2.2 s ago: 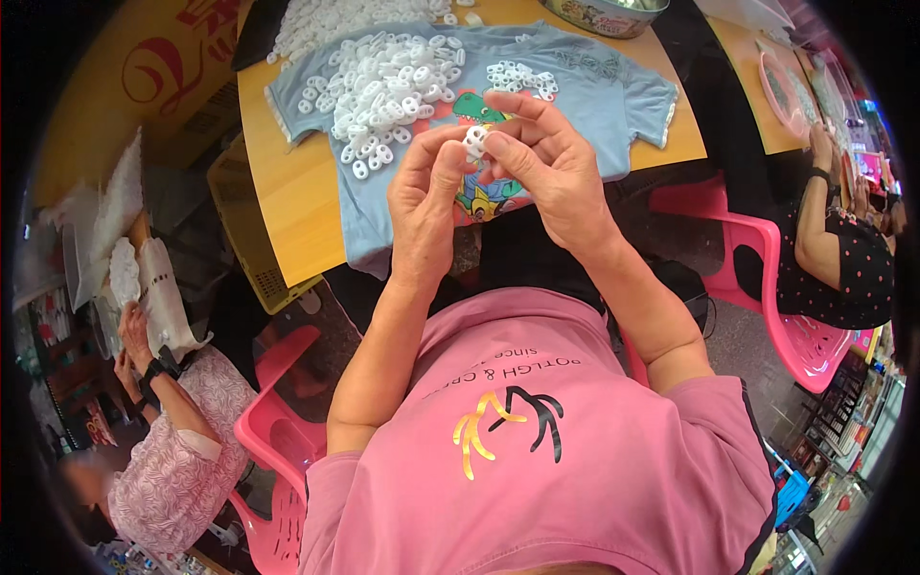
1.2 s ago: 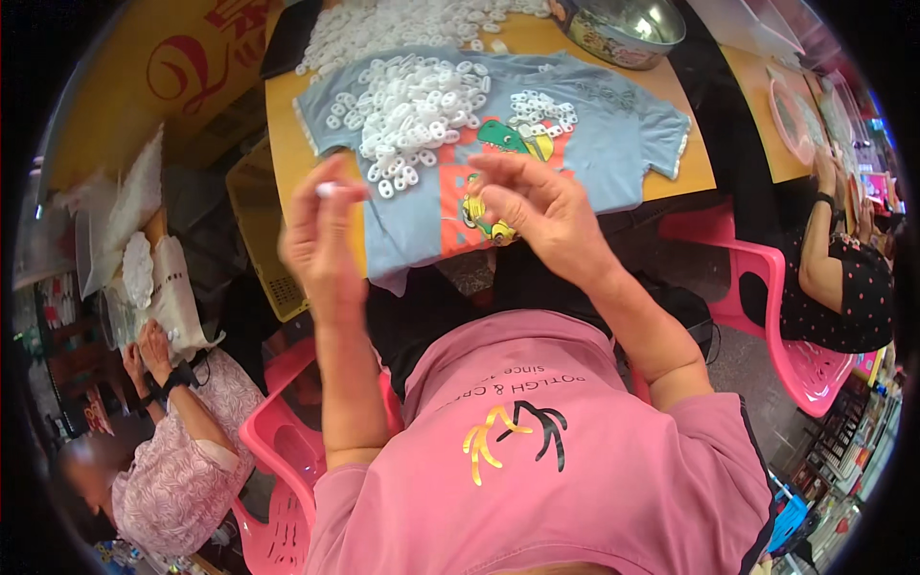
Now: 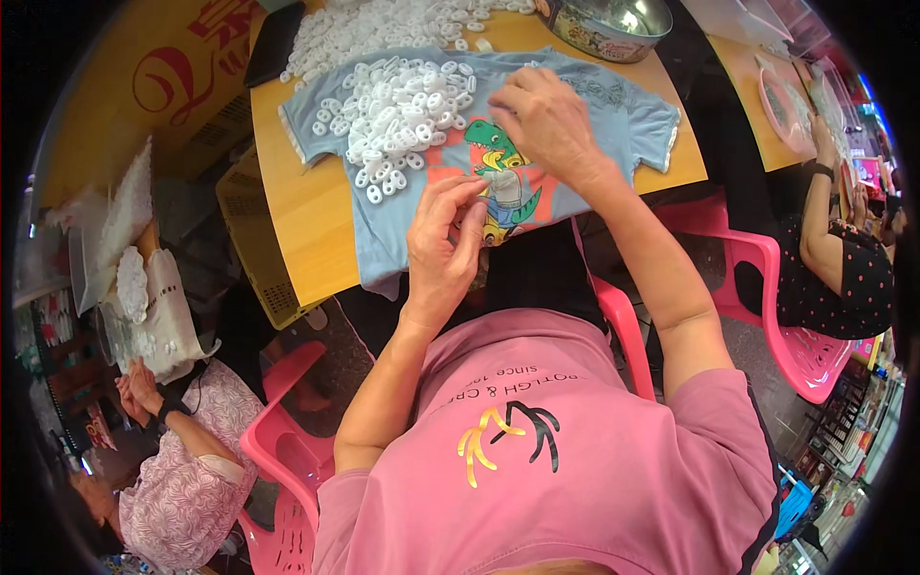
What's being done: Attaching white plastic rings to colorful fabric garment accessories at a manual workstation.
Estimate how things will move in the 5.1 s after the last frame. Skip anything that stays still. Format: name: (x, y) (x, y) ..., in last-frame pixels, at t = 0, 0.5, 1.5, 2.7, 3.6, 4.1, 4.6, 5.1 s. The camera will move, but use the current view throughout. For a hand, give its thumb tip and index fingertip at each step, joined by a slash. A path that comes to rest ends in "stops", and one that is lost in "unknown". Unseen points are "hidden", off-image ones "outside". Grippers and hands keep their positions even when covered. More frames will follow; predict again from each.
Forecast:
small white two-hole plastic insert: hidden (506, 117) (508, 176) (529, 166) (521, 175) stops
left hand: (481, 207)/(483, 186) (481, 208)/(484, 189) (496, 175)/(494, 170) (521, 173)/(519, 164) (509, 175)/(511, 169) stops
right hand: (495, 111)/(501, 99) (525, 117)/(520, 108) (520, 179)/(510, 169) (541, 173)/(538, 165) (599, 105)/(603, 101) (600, 114)/(607, 111) (605, 118)/(601, 100) (599, 121)/(597, 107)

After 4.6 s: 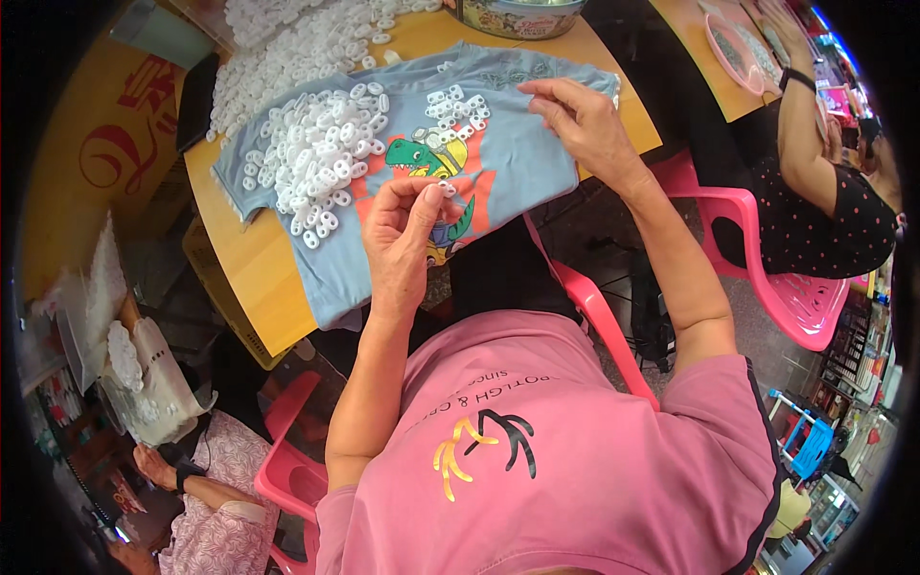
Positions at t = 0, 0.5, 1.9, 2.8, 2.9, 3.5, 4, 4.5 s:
tiny metal spring: (529, 98) (525, 104) hidden (514, 129) (515, 128) (517, 128) (515, 180) (494, 208)
left hand: (433, 190)/(436, 185) (432, 190)/(436, 185) (413, 167)/(404, 162) (504, 135)/(496, 136) (506, 134)/(501, 139) (514, 137)/(504, 131) (512, 190)/(504, 182) (482, 207)/(487, 211)
right hand: (535, 104)/(528, 85) (529, 108)/(525, 93) (529, 122)/(513, 103) (527, 128)/(509, 98) (529, 130)/(512, 94) (551, 115)/(540, 92) (528, 177)/(512, 150) (505, 213)/(494, 198)

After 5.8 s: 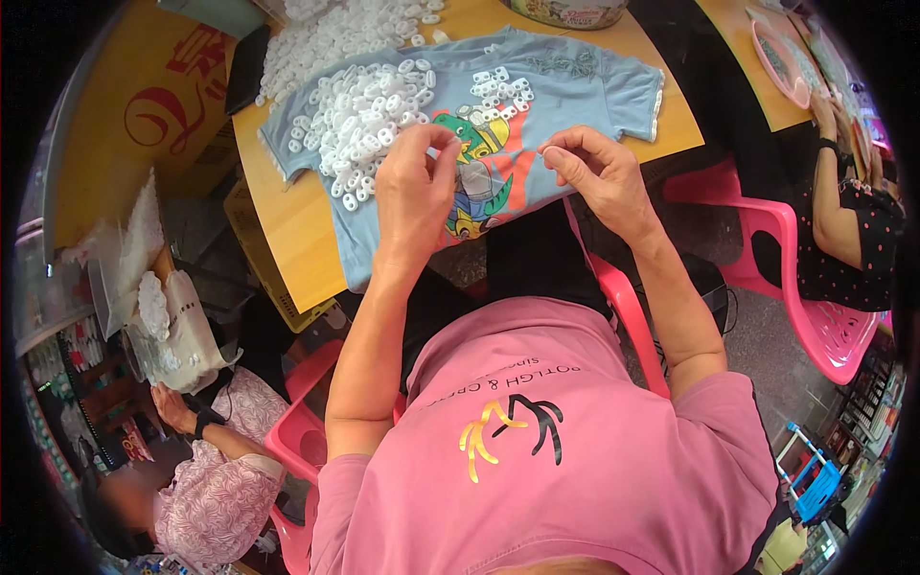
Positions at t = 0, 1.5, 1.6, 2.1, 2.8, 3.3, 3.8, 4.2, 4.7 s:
small white two-hole plastic insert: hidden (451, 146) (450, 147) (452, 144) (455, 181) (444, 193) (410, 188) (414, 171) (431, 164)
white oval plastic ring shell: hidden hidden hidden hidden hidden hidden (411, 116) (447, 119) (453, 137)
tiny metal spring: (542, 149) (460, 138) (458, 139) (458, 138) hidden hidden hidden hidden hidden
left hand: (458, 148)/(449, 135) (446, 156)/(448, 155) (445, 157)/(449, 156) (449, 152)/(452, 151) (449, 187)/(452, 189) (442, 197)/(445, 199) (406, 194)/(413, 194) (411, 174)/(419, 170) (425, 170)/(432, 161)
right hand: (552, 156)/(546, 153) (474, 135)/(466, 135) (471, 138)/(465, 135) (470, 137)/(465, 139) (472, 179)/(479, 170) (452, 190)/(463, 188) (427, 120)/(428, 105) (455, 126)/(445, 106) (459, 146)/(453, 124)

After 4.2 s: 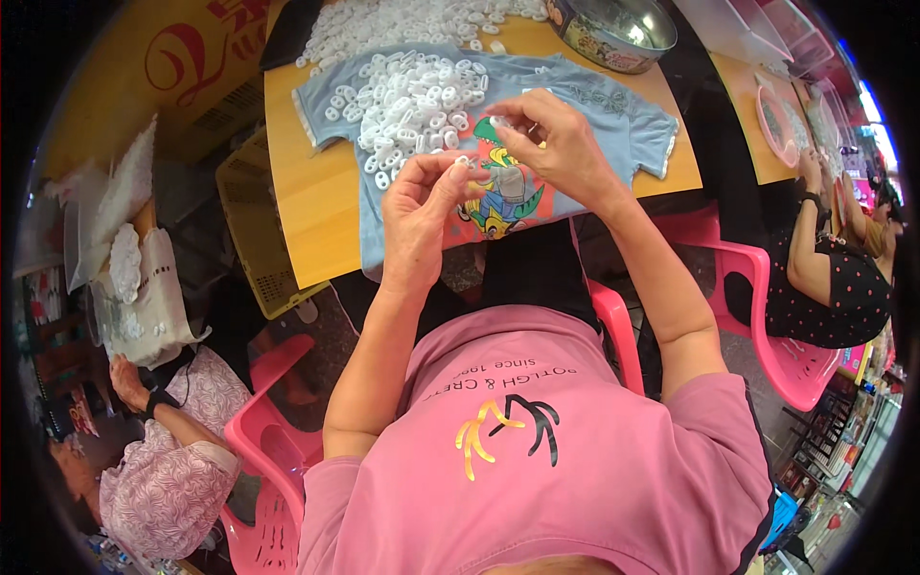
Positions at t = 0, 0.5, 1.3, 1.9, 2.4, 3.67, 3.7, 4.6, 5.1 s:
small white two-hole plastic insert: (461, 161) (484, 157) (490, 162) (501, 157) (497, 155) (480, 182) (481, 184) (233, 208) hidden
white oval plastic ring shell: (497, 122) (503, 139) (513, 147) (519, 145) (506, 150) (480, 180) (481, 182) (232, 208) hidden
left hand: (460, 163)/(465, 162) (479, 161)/(483, 155) (486, 166)/(489, 159) (495, 160)/(497, 159) (493, 158)/(495, 160) (472, 186)/(514, 155) (469, 187)/(517, 159) (249, 202)/(241, 182) (347, 186)/(314, 155)
right hand: (503, 130)/(497, 110) (507, 148)/(503, 128) (525, 150)/(513, 129) (534, 144)/(510, 126) (522, 150)/(501, 133) (500, 181)/(492, 112) (501, 183)/(493, 111) (512, 158)/(496, 136) (544, 132)/(545, 124)

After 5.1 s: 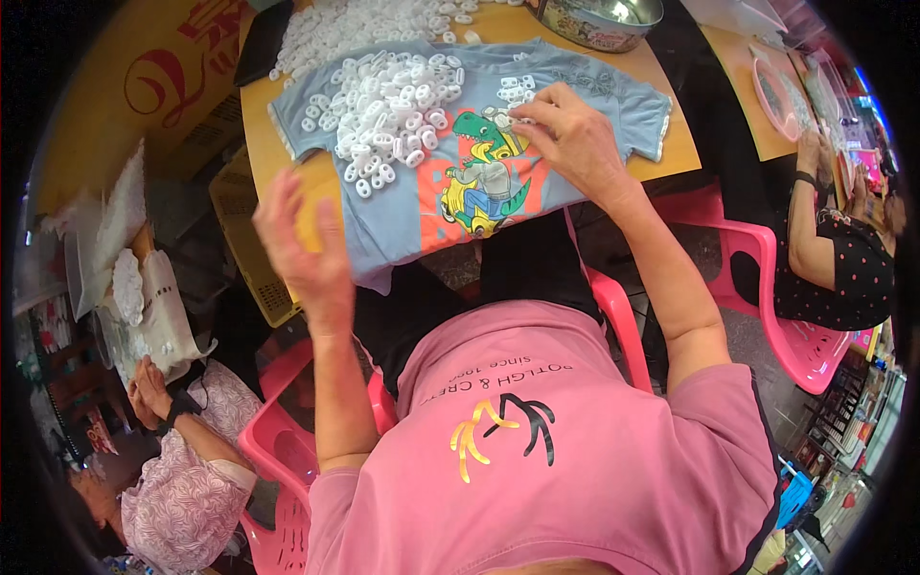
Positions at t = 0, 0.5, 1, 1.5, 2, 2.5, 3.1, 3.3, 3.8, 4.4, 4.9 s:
small white two-hole plastic insert: (505, 121) (495, 144) (509, 164) (516, 165) (525, 172) (507, 163) (496, 164) stops
tiny metal spring: hidden hidden hidden hidden hidden hidden hidden hidden (578, 100) (502, 146) (504, 146)
left hand: (323, 202)/(286, 176) (482, 166)/(487, 154) (505, 175)/(495, 157) (511, 173)/(510, 155) (519, 177)/(520, 165) (501, 165)/(501, 159) (489, 166)/(491, 160) stops
right hand: (524, 122)/(524, 113) (516, 141)/(513, 130) (515, 176)/(507, 160) (529, 170)/(523, 162) (579, 138)/(578, 131) (577, 112)/(577, 105) (594, 101)/(593, 94) (589, 105)/(590, 96) (587, 104)/(585, 95) (514, 147)/(502, 148) (520, 140)/(506, 148)

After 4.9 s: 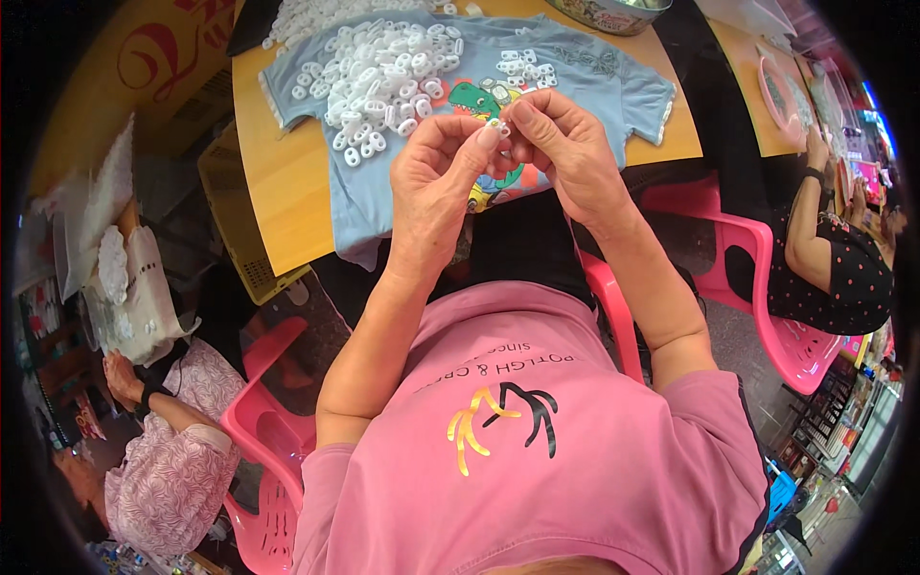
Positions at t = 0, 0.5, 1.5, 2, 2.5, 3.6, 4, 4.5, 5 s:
small white two-hole plastic insert: (499, 126) (495, 127) (488, 128) (489, 119) (483, 121) (488, 130) (489, 130) (474, 130) (456, 141)
tiny metal spring: (507, 115) (501, 121) (496, 124) (493, 120) (490, 115) (495, 126) (489, 126) (482, 125) (461, 134)
left hand: (491, 132)/(488, 129) (494, 133)/(488, 133) (482, 131)/(484, 133) (489, 128)/(487, 128) (472, 125)/(478, 126) (479, 135)/(481, 136) (486, 134)/(486, 133) (463, 133)/(466, 135) (450, 144)/(451, 145)
right hand: (525, 110)/(509, 117) (510, 123)/(506, 124) (508, 122)/(510, 114) (501, 121)/(508, 120) (507, 112)/(508, 102) (505, 129)/(509, 123) (502, 126)/(500, 130) (494, 124)/(491, 123) (475, 129)/(470, 135)

